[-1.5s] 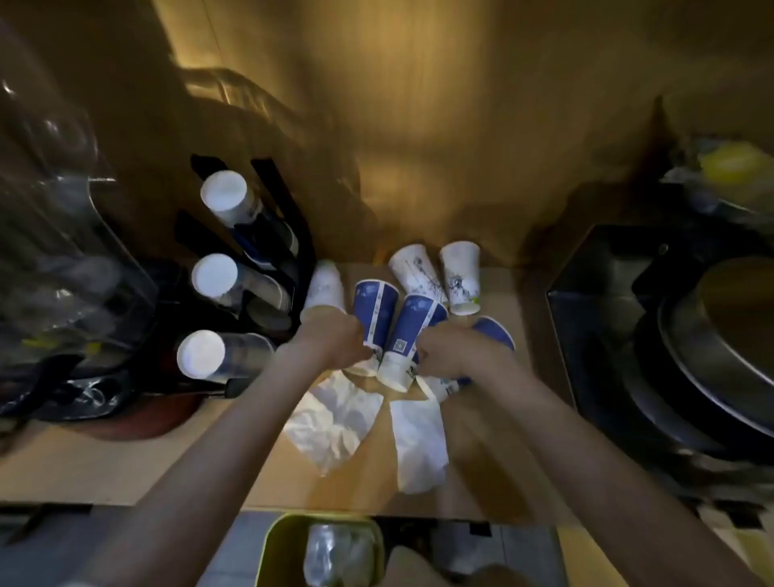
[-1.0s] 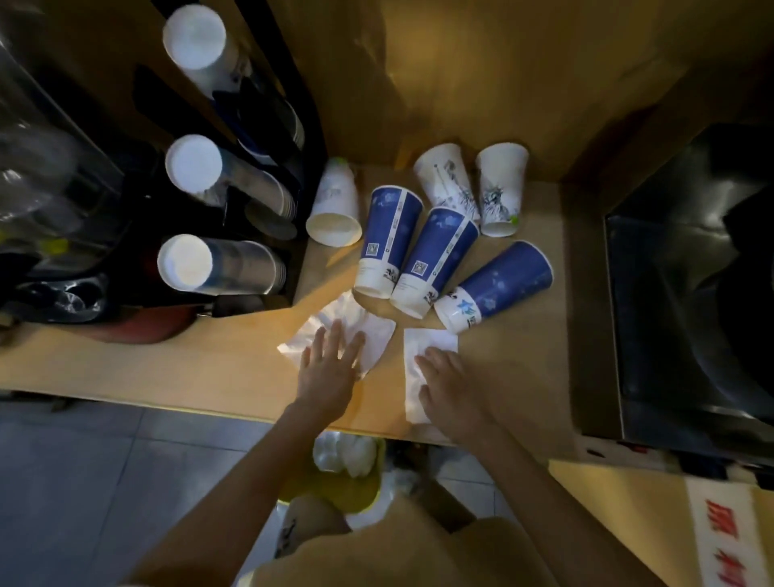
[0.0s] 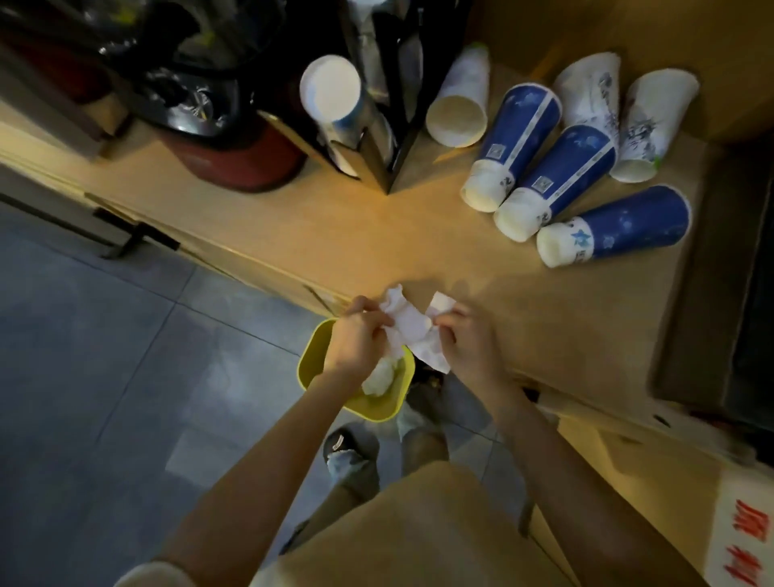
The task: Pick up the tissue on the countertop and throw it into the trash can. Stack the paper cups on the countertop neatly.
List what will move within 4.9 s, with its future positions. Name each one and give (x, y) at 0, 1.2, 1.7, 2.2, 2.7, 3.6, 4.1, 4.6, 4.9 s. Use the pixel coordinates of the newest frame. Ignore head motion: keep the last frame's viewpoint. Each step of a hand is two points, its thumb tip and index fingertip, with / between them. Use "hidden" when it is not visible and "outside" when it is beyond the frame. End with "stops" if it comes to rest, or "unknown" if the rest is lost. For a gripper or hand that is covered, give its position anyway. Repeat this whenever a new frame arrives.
crumpled white tissue: (403, 318) (335, 350) (356, 363) (356, 363) (356, 363) hidden hidden hidden hidden
folded white tissue: (435, 336) (361, 370) (377, 376) (377, 376) (377, 376) hidden hidden hidden hidden
blue paper cup: (617, 226) (617, 226) (617, 226) (617, 226) (617, 226) (704, 224) (705, 244) (718, 259) (701, 261)
blue paper cup: (556, 182) (556, 182) (556, 182) (556, 182) (556, 182) (574, 179) (670, 116) (754, 190) (761, 221)
left hand: (377, 331)/(389, 325) (344, 369)/(338, 355) (340, 371)/(336, 374) (418, 312)/(411, 300) (558, 244)/(544, 179) (568, 226)/(559, 165) (683, 207)/(663, 130) (734, 262)/(728, 188) (757, 267)/(763, 172)
right hand: (447, 324)/(433, 321) (369, 372)/(366, 360) (363, 362)/(365, 366) (470, 303)/(468, 297) (609, 254)/(606, 256) (670, 222)/(738, 224) (663, 252)/(737, 252) (673, 255)/(746, 248) (679, 254)/(751, 246)

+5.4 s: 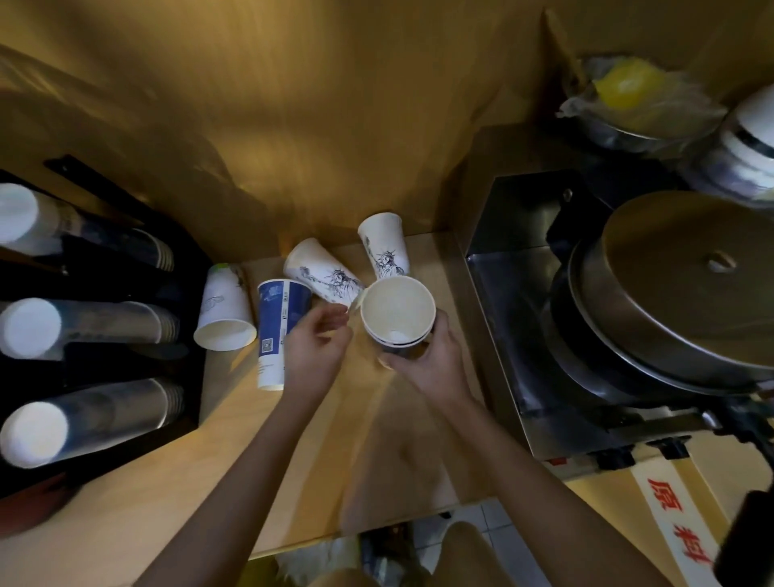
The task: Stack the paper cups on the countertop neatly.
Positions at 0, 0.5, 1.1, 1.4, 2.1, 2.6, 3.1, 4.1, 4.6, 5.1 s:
blue paper cup: (400, 346) (384, 350) (381, 351) (392, 355) (403, 344) (453, 331) (445, 324) stops
blue paper cup: (398, 315) (379, 319) (381, 321) (390, 336) (405, 336) (457, 325) (452, 311) stops
blue paper cup: (278, 329) (282, 327) (318, 236) (376, 257) (406, 309) (459, 299) stops
white printed paper cup: (323, 274) (323, 274) (323, 274) (323, 274) (323, 274) (323, 274) (323, 274) (308, 302) (281, 309) (303, 343)
white printed paper cup: (386, 246) (386, 246) (386, 246) (386, 246) (386, 246) (386, 246) (386, 246) (353, 262) (330, 260) (362, 271)
left hand: (349, 325)/(346, 305) (300, 362)/(259, 345) (347, 308)/(289, 255) (400, 331)/(349, 271) (416, 348)/(380, 278) (457, 331)/(436, 274) (399, 326)/(388, 296) (296, 306)/(258, 279) (290, 337)/(293, 332) (298, 382)/(300, 372)
right hand: (382, 357)/(421, 311) (363, 362)/(397, 316) (364, 364)/(397, 322) (363, 362)/(393, 316) (387, 358)/(422, 316) (429, 341)/(472, 310) (385, 353)/(390, 345) (345, 284)/(377, 266) (312, 308)/(349, 262) (310, 334)/(338, 292)

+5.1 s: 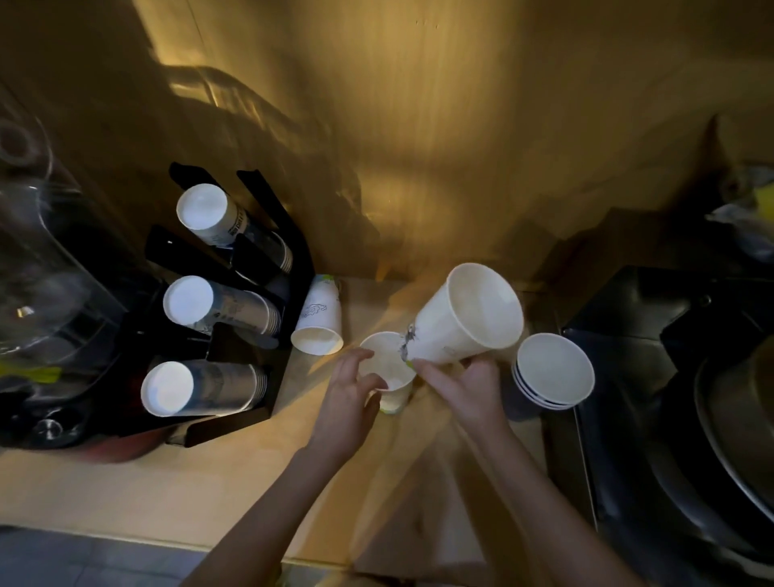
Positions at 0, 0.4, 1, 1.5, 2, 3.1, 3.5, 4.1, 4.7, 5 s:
white printed paper cup: (388, 369) (389, 386) (354, 377) (317, 383) (328, 385) (340, 396) (288, 370) (125, 288) (97, 393) (145, 400)
white printed paper cup: (462, 317) (391, 333) (330, 333) (278, 320) (285, 325) hidden hidden hidden hidden hidden
white printed paper cup: (318, 317) (318, 317) (318, 317) (315, 312) (346, 294) (341, 361) (352, 342) (189, 381) hidden hidden
left hand: (375, 404)/(380, 396) (391, 401)/(353, 343) (383, 388)/(314, 318) (345, 398)/(306, 336) (352, 399)/(319, 336) (359, 398)/(317, 345) (354, 388)/(318, 314) (85, 428)/(80, 329) (66, 438)/(21, 354) (133, 432)/(108, 363)
right hand: (407, 366)/(436, 331) (384, 384)/(417, 331) (358, 383)/(370, 324) (329, 330)/(317, 303) (360, 273)/(358, 262) (359, 346)/(354, 324) (375, 308)/(365, 380) (133, 377)/(165, 301) (128, 441)/(150, 350) (173, 389)/(179, 368)

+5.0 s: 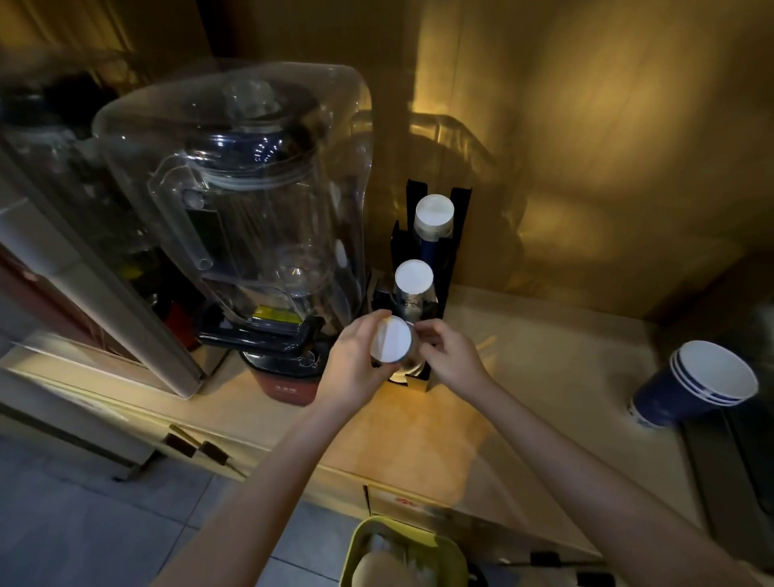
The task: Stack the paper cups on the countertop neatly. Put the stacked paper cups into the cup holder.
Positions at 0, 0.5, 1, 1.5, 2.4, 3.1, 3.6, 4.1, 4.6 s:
blue paper cup: (672, 392) (672, 392) (672, 392) (678, 398) hidden (477, 194) (433, 179) (429, 211) (430, 219)
blue paper cup: (694, 381) (694, 381) (694, 381) (695, 385) hidden (480, 271) hidden hidden hidden
blue paper cup: (716, 370) (716, 370) (716, 370) (713, 371) (586, 320) (484, 276) hidden hidden hidden
left hand: (400, 362)/(387, 310) (401, 357)/(394, 309) (489, 339)/(478, 317) (655, 386)/(676, 331) (573, 285)/(600, 329) (506, 248)/(481, 197) (483, 170)/(438, 103) (457, 208)/(433, 161) (451, 220)/(422, 175)
right hand: (416, 339)/(412, 327) (413, 338)/(412, 326) (538, 326)/(538, 326) (736, 370)/(770, 362) (630, 320)/(622, 290) (491, 260)/(494, 212) (437, 224)/(455, 166) (433, 234)/(449, 187) (459, 216)/(448, 193)

